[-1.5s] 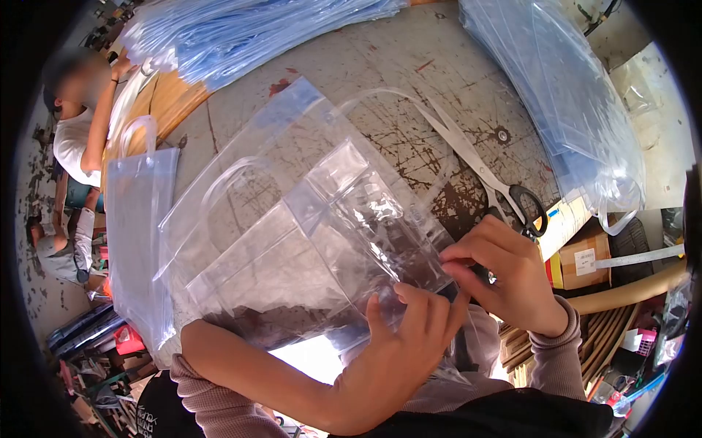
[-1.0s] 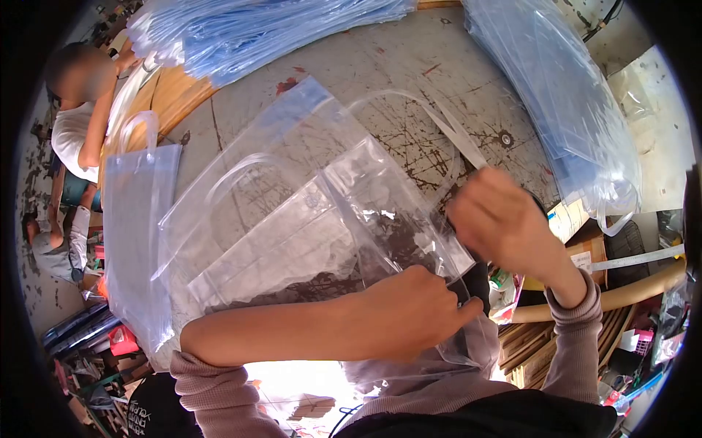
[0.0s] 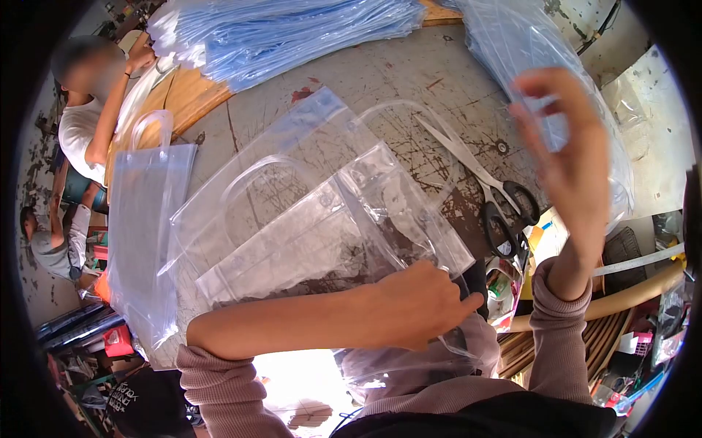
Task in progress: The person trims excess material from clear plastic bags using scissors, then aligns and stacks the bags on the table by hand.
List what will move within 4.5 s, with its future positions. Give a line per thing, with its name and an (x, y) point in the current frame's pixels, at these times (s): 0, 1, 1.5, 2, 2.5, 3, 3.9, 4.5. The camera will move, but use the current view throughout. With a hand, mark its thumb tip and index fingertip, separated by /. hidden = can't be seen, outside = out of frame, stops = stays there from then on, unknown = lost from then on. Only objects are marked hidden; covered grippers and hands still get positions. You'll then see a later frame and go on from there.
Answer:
black-handled scissors: (485, 180) (485, 180) (485, 180) (503, 213) (534, 255) (484, 278) (486, 271) (480, 267)
clear plastic bag with handles: (318, 228) (310, 228) (353, 266) (358, 268) (360, 271) (374, 287) stops
left hand: (430, 320)/(468, 294) (448, 329)/(465, 284) (434, 236)/(421, 221) (443, 246)/(432, 240) (453, 244)/(440, 245) (461, 270)/(460, 251) (463, 252)/(457, 255) (466, 256)/(464, 256)
right hand: (522, 110)/(528, 88) (428, 173)/(424, 163) (482, 208)/(482, 189) (516, 251)/(521, 204) (517, 322)/(504, 257) (445, 346)/(485, 273) (483, 361)/(461, 276) (470, 358)/(465, 278)

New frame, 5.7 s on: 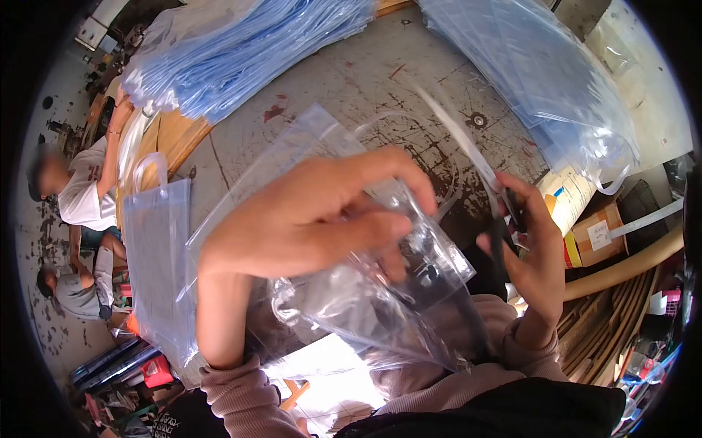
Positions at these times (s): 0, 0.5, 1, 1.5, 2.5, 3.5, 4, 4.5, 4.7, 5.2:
black-handled scissors: (490, 184) (467, 143) stops
clear plastic bag with handles: (340, 285) (347, 256) (360, 252) (343, 253) (386, 190) (377, 195) (371, 191) (362, 189) (367, 189) (228, 255)
left hand: (392, 225)/(408, 208) (263, 133)/(262, 116) (273, 131)/(275, 119) (266, 130)/(276, 146) (340, 304)/(361, 269) (310, 224)/(309, 222) (287, 223)/(286, 220) (269, 213)/(269, 216) (279, 245)/(274, 240) (160, 394)/(161, 391)
right hand: (473, 241)/(499, 183) (489, 178)/(494, 153) (487, 246)/(488, 224) (483, 242)/(480, 244) (394, 331)/(395, 299) (442, 232)/(440, 255) (450, 221)/(446, 248) (452, 221)/(449, 248) (450, 233)/(447, 257) (489, 188)/(502, 157)

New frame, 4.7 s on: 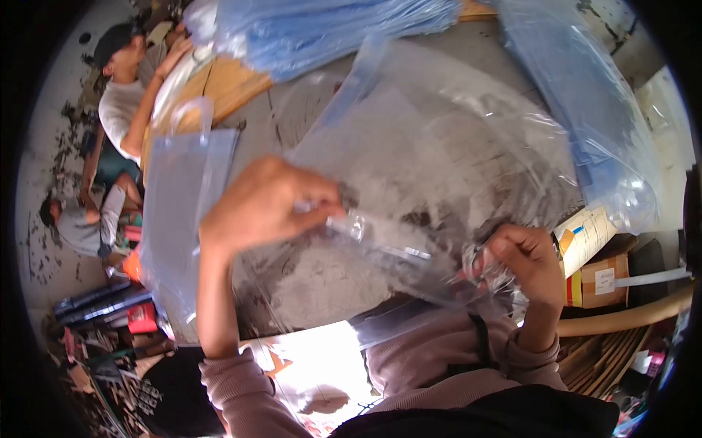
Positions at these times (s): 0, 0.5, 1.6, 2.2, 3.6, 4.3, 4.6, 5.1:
black-handled scissors: (521, 163) (521, 163) (533, 188) (558, 282) (509, 309) (500, 285) (484, 292) (490, 288)
clear plastic bag with handles: (433, 181) (272, 214) (404, 256) (392, 254) (396, 236) (388, 220) (382, 210) (379, 210)
second clear plastic bag with handles: (318, 246) (318, 246) (318, 246) (424, 235) (418, 216) stops
left hand: (332, 215)/(328, 209) (164, 350)/(164, 347) (429, 188)/(440, 170) (457, 231)/(454, 217) (466, 228)/(475, 226) (461, 240)/(448, 222) (450, 250)/(437, 246) (449, 250)/(422, 246)
right hand: (496, 239)/(487, 261) (534, 207)/(552, 183) (545, 220)/(559, 196) (569, 335)/(531, 292) (520, 364)/(502, 334) (505, 334)/(493, 308) (480, 354)/(479, 305) (516, 332)/(487, 312)

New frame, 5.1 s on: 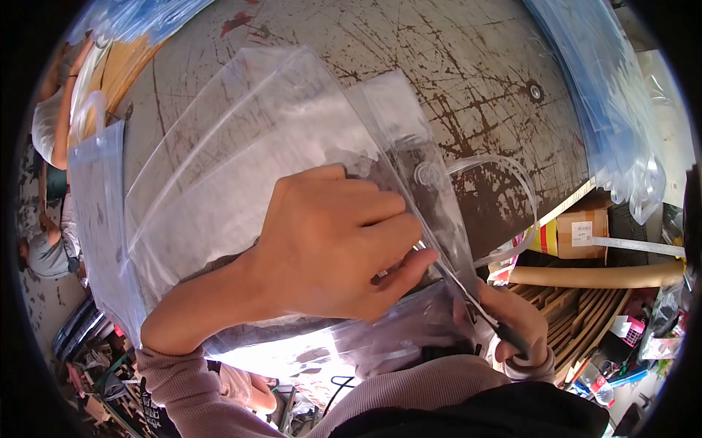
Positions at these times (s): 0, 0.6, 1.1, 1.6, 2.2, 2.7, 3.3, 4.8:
black-handled scissors: (466, 293) (470, 315) (459, 287) (459, 282) (478, 311) (465, 308) (457, 285) (452, 287)
clear plastic bag with handles: (291, 208) (290, 216) (291, 220) (287, 218) (304, 232) (301, 235) (289, 234) (287, 250)
left hand: (407, 253)/(360, 269) (420, 270)/(386, 271) (418, 276)/(397, 269) (416, 264)/(413, 256) (425, 285)/(429, 263) (421, 268)/(438, 253) (430, 254)/(411, 165) (336, 186)/(347, 180)
right hand: (497, 365)/(461, 313) (489, 405)/(446, 315) (454, 379)/(444, 295) (463, 375)/(441, 286) (503, 379)/(465, 322) (471, 384)/(451, 314) (444, 375)/(446, 297) (478, 369)/(443, 311)

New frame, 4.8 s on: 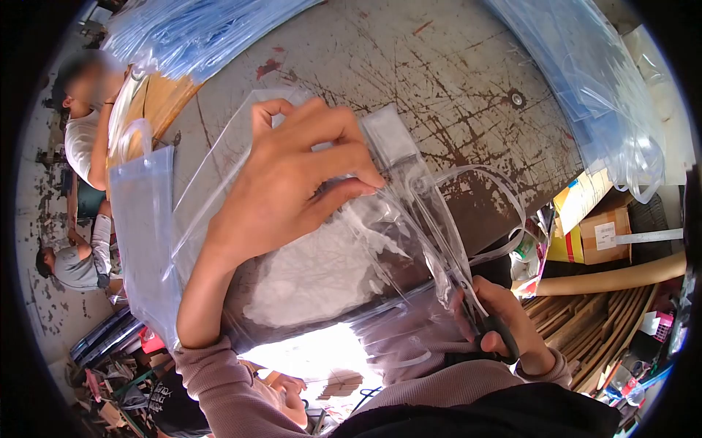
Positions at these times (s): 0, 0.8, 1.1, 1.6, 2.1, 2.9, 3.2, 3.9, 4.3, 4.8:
black-handled scissors: (461, 278) (456, 279) (457, 281) (469, 290) (507, 261) (504, 262) (480, 292) (460, 271) stops
clear plastic bag with handles: (318, 241) (311, 248) (312, 248) (311, 246) (316, 247) (318, 248) (313, 246) (301, 243) stops
left hand: (354, 192)/(362, 185) (299, 133)/(301, 127) (332, 165)/(330, 144) (403, 285)/(420, 278) (419, 277)/(428, 268) (395, 245)/(400, 234) (397, 244)/(402, 237) (405, 243)/(403, 188) (404, 241)/(413, 173) (399, 239)/(409, 154)
right hand: (487, 349)/(457, 305) (469, 354)/(453, 305) (471, 355)/(452, 307) (456, 354)/(451, 298) (452, 323)/(470, 274) (451, 325)/(470, 279) (461, 349)/(470, 297) (458, 350)/(464, 308) (455, 353)/(469, 303) (459, 352)/(477, 302)

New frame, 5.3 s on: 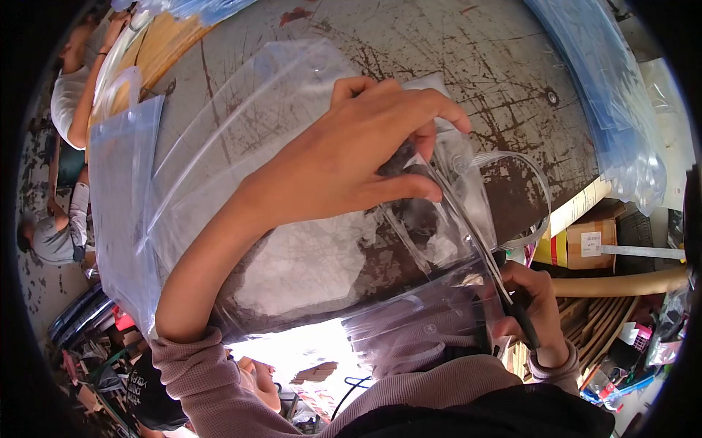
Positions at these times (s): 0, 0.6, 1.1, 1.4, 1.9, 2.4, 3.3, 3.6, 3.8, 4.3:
black-handled scissors: (486, 254) (481, 244) (478, 247) (474, 243) (473, 242) (475, 242) (475, 241) (506, 243) (565, 196) (558, 114)
clear plastic bag with handles: (318, 208) (313, 211) (314, 210) (317, 208) (316, 207) (314, 206) (314, 202) (325, 199) (336, 207) (328, 211)
left hand: (427, 197)/(464, 132) (428, 196)/(466, 131) (429, 195)/(465, 122) (432, 195)/(472, 101) (430, 194)/(471, 76) (437, 188)/(458, 72) (435, 201)/(460, 57) (434, 202)/(460, 60) (415, 193)/(467, 116) (420, 213)/(438, 201)
right hand: (486, 342)/(489, 290) (481, 344)/(487, 294) (476, 339)/(481, 286) (466, 336)/(475, 281) (466, 336)/(473, 281) (471, 340)/(474, 285) (464, 342)/(476, 280) (496, 324)/(510, 266) (538, 260)/(566, 203) (570, 163)/(578, 121)

